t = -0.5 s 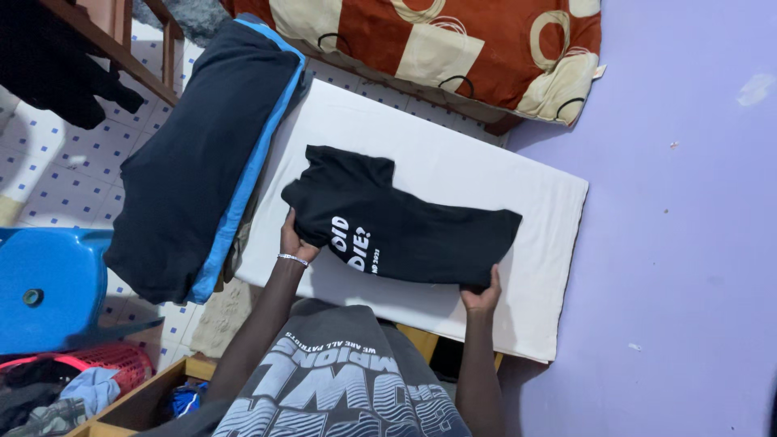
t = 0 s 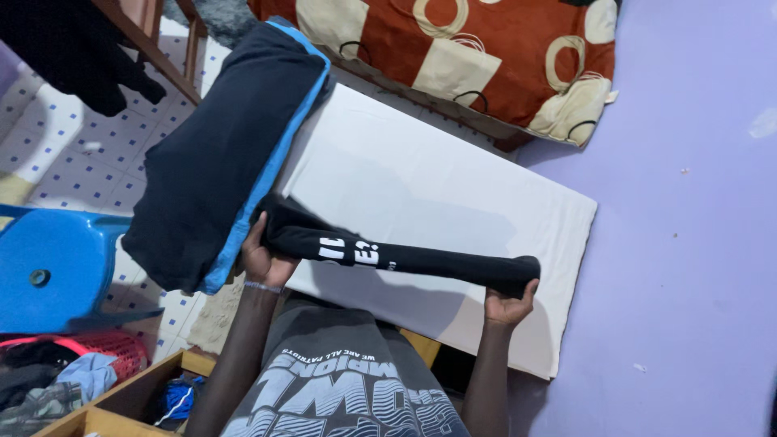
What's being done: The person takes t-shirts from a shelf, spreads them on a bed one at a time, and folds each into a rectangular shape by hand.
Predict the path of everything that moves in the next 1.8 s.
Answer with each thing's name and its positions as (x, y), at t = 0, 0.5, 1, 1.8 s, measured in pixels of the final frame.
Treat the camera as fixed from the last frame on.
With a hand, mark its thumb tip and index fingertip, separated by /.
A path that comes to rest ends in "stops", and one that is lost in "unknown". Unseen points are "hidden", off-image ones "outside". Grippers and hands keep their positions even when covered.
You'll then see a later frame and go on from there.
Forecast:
black t-shirt with white lettering: (398, 256) (351, 244) (283, 252) (274, 161)
left hand: (262, 214)/(279, 203) (187, 251)/(204, 233) (84, 304)/(82, 271) (229, 291)/(217, 284)
right hand: (539, 281)/(528, 264) (524, 258)/(512, 239) (477, 212)/(463, 196) (356, 78)/(360, 80)

